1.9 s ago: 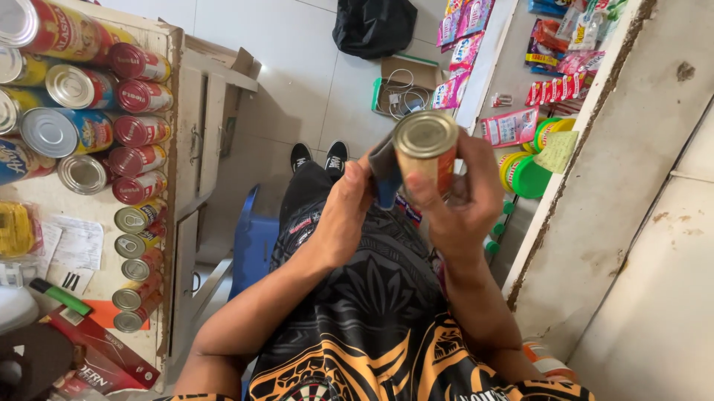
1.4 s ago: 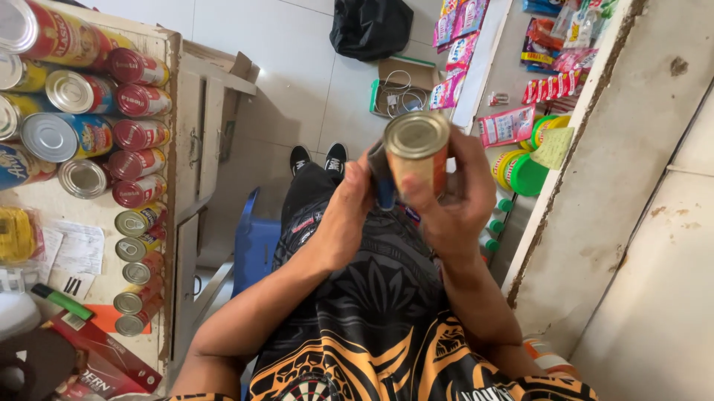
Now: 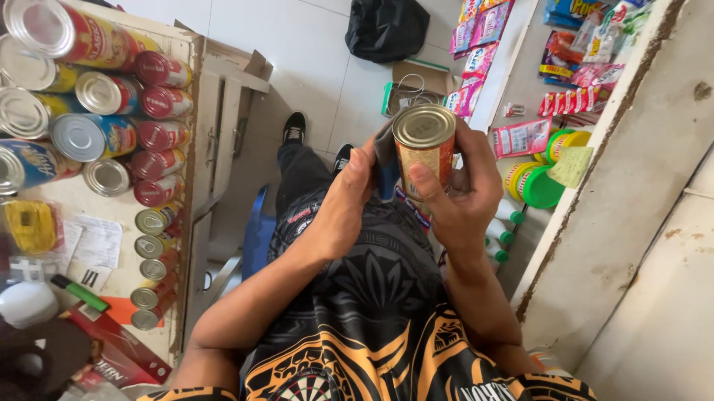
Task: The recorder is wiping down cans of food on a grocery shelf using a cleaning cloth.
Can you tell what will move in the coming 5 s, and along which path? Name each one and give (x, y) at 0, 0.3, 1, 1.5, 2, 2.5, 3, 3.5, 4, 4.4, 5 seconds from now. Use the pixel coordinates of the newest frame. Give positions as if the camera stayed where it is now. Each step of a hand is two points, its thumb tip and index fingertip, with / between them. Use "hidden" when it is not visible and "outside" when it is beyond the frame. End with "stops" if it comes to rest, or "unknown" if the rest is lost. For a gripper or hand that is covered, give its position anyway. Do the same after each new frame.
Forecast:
red Holiday corned beef can: (425, 145) (375, 100) (377, 30) (386, 75) (439, 166) (490, 193) (518, 220) (505, 226) (509, 234) (515, 238) (506, 233)
folded gray and blue cleaning cloth: (385, 159) (342, 83) outside (335, 62) (430, 130) (486, 173) (498, 211) (481, 222) (517, 207) (538, 218) (543, 209)
left hand: (357, 150)/(401, 117) (311, 68)/(366, 49) outside (317, 40)/(371, 41) (408, 138)/(444, 116) (478, 179)/(504, 149) (488, 218)/(512, 190) (486, 222)/(507, 198) (510, 248)/(536, 202) (517, 268)/(545, 203) (522, 251)/(549, 187)
right hand: (411, 163)/(446, 117) (358, 124)/(401, 74) (348, 43)/(415, 13) (354, 87)/(419, 61) (398, 175)/(465, 154) (453, 201)/(513, 187) (510, 231)/(540, 210) (475, 229)/(534, 220) (471, 243)/(534, 226) (473, 239)/(544, 227) (471, 240)/(535, 228)

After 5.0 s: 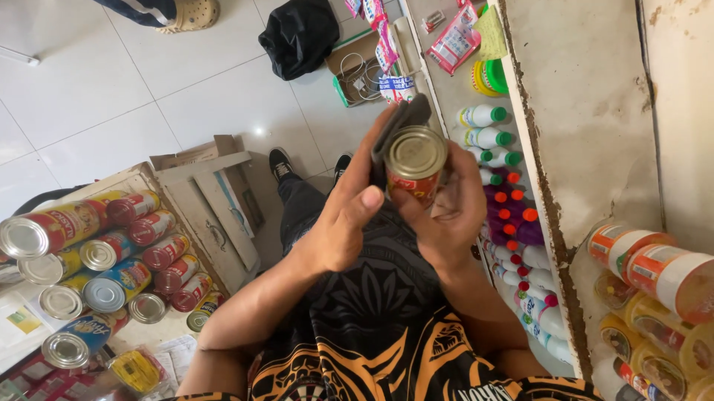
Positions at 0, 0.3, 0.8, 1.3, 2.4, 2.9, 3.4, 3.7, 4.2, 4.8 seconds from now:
red Holiday corned beef can: (415, 165) (440, 154) (426, 151) (396, 142) (397, 106) (404, 126) (383, 158) (375, 166) (368, 165) (381, 177)
folded gray and blue cleaning cloth: (389, 134) (398, 168) (385, 153) (358, 130) (331, 125) (329, 160) (333, 170) (340, 167) (323, 155) (346, 157)
left hand: (381, 188)/(396, 107) (391, 197)/(411, 126) (386, 182)/(401, 116) (369, 159)/(376, 102) (298, 88)/(352, 98) (280, 122)/(340, 126) (309, 144)/(350, 141) (324, 149)/(355, 149) (311, 135)/(344, 121) (341, 170)/(361, 141)
right hand: (389, 192)/(439, 142) (423, 176)/(460, 127) (419, 166)/(448, 118) (364, 175)/(420, 115) (356, 140)/(431, 97) (361, 159)/(428, 115) (348, 185)/(402, 143) (340, 199)/(385, 148) (350, 190)/(379, 138) (366, 200)/(376, 144)

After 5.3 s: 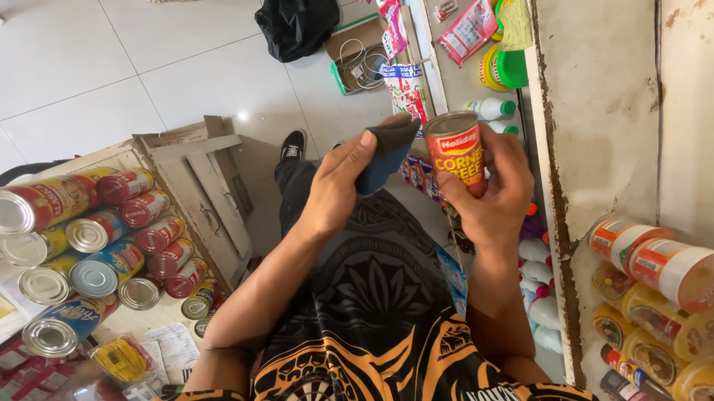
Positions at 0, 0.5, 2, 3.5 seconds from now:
red Holiday corned beef can: (456, 154) (441, 132) outside outside
folded gray and blue cleaning cloth: (385, 155) (394, 160) (366, 130) hidden
left hand: (375, 133)/(395, 125) (384, 131)/(409, 135) (355, 78)/(387, 110) unknown
right hand: (439, 175)/(473, 127) (415, 151)/(468, 106) outside outside

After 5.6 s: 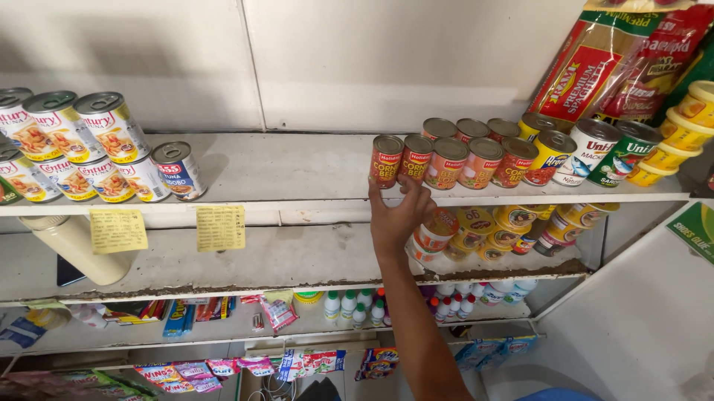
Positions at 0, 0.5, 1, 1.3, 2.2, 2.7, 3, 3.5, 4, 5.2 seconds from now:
folded gray and blue cleaning cloth: hidden hidden outside (297, 370) outside outside outside outside outside outside
right hand: (371, 179)/(400, 178) (355, 223)/(377, 219) (340, 299)/(352, 284) (316, 299)/(325, 274) outside/(223, 389) outside outside outside outside outside

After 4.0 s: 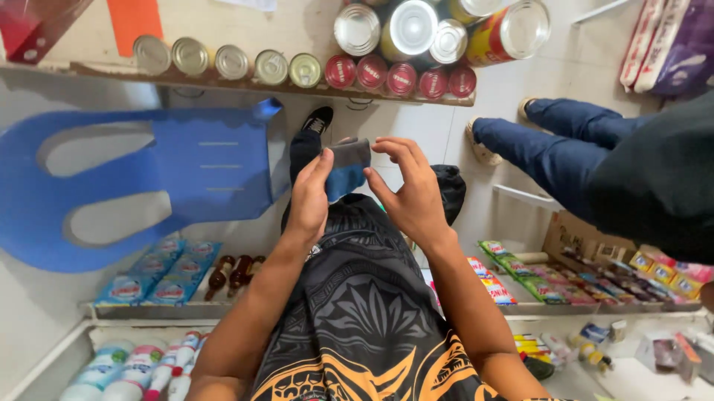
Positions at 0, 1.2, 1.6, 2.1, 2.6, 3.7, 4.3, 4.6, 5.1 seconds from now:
folded gray and blue cleaning cloth: (347, 169) (153, 121) (141, 114) (120, 55) outside (520, 237) (509, 347) (471, 376) (444, 399)
orange Holiday beef loaf can: (193, 58) (172, 61) (183, 54) (199, 29) (352, 25) (461, 280) (424, 319) (402, 354) (379, 366)
left hand: (330, 145)/(351, 143) (113, 121)/(134, 113) (100, 117)/(122, 109) (74, 45)/(112, 45) outside (515, 235)/(537, 225) (515, 342)/(517, 342) (484, 368)/(479, 372) (462, 391)/(456, 398)
right hand: (365, 166)/(373, 145) (189, 91)/(158, 39) (187, 82)/(166, 33) (207, 31)/outside (319, 50)/outside (485, 285)/(475, 254) (439, 318)/(434, 304) (411, 352)/(408, 339) (387, 357)/(387, 350)

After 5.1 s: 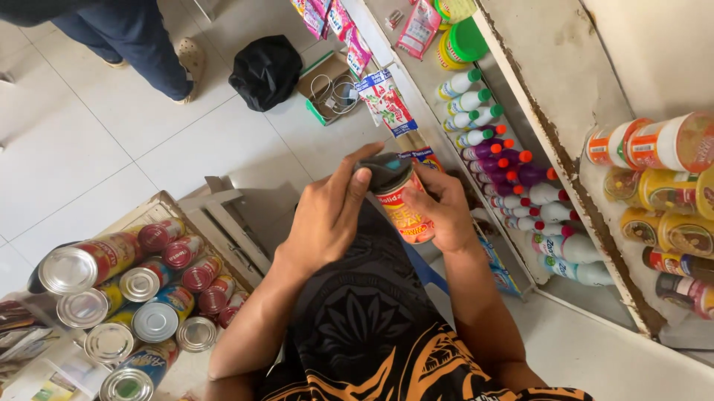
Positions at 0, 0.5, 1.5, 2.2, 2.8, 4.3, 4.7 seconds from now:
folded gray and blue cleaning cloth: (385, 172) (347, 184) (232, 271) (253, 256) (220, 217) (445, 116) (425, 118)
orange Holiday beef loaf can: (406, 206) (382, 205) (291, 221) (301, 210) (301, 195) (433, 163) (429, 159)
left hand: (363, 175)/(382, 142) (321, 197)/(342, 161) (231, 294)/(218, 256) (257, 273)/(237, 243) (223, 238)/(212, 204) (425, 138)/(445, 105) (411, 144)/(428, 108)
right hand: (397, 197)/(395, 189) (370, 200)/(364, 184) (276, 238)/(262, 226) (284, 213)/(277, 211) (286, 189)/(276, 187) (440, 143)/(427, 131) (439, 138)/(423, 125)

